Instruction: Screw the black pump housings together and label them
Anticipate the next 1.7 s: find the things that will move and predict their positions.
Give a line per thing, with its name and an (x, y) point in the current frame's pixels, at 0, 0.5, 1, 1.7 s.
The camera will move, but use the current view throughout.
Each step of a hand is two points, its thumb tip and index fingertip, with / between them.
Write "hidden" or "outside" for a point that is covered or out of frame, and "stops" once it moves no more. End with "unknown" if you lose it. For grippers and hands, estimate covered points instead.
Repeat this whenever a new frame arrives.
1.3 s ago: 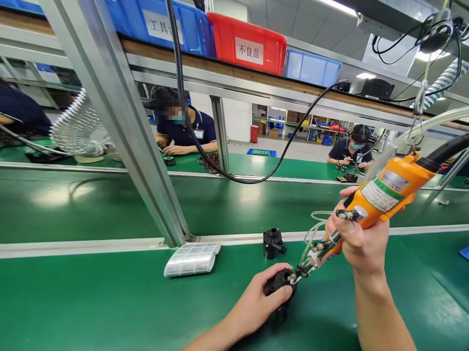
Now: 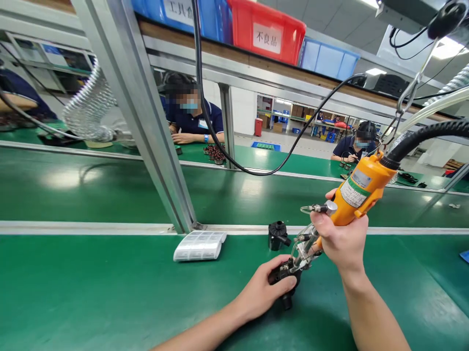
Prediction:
orange electric screwdriver: (355, 192) (453, 234) (432, 221) (369, 199)
black pump housing: (286, 281) (294, 286) (295, 289) (297, 289)
left hand: (297, 281)/(298, 267) (296, 345)/(303, 264) (310, 331)/(307, 267) (317, 332)/(313, 260)
right hand: (307, 210)/(327, 199) outside/(456, 204) (421, 234)/(400, 198) (306, 229)/(332, 204)

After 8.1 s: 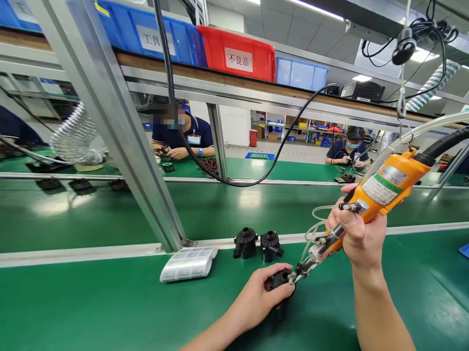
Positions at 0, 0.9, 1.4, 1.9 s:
orange electric screwdriver: hidden (326, 196) (409, 211) (362, 198)
black pump housing: (279, 290) (282, 293) (287, 293) (289, 302)
left hand: (295, 287)/(296, 276) (298, 287)/(299, 281) (291, 343)/(295, 272) (303, 347)/(306, 273)

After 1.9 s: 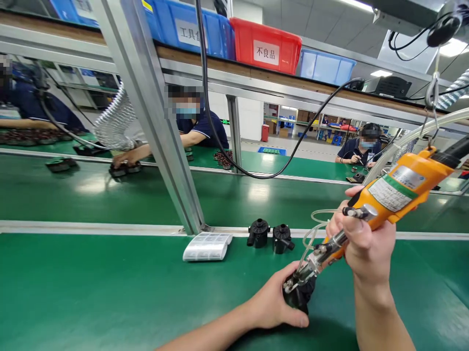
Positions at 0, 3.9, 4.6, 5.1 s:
orange electric screwdriver: (387, 195) (458, 230) (401, 189) (397, 191)
black pump housing: (299, 291) (311, 235) stops
black pump housing: hidden (270, 299) (299, 278) (299, 279)
left hand: (313, 333)/(316, 266) (266, 311)/(274, 277) (305, 281)/(303, 259) (306, 281)/(304, 260)
right hand: (339, 213)/(350, 198) outside/(448, 204) (356, 203)/(367, 191) (345, 205)/(360, 195)

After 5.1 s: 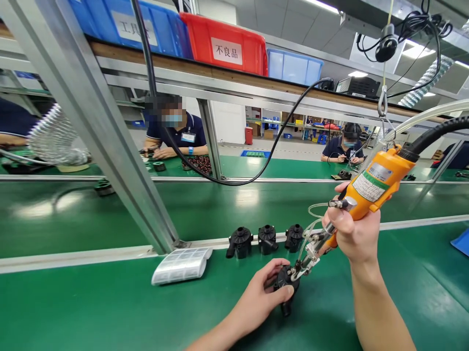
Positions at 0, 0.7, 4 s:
orange electric screwdriver: (369, 189) (351, 189) hidden
black pump housing: (285, 286) (287, 284) (247, 268)
left hand: (292, 288)/(290, 266) (289, 299)/(289, 264) outside

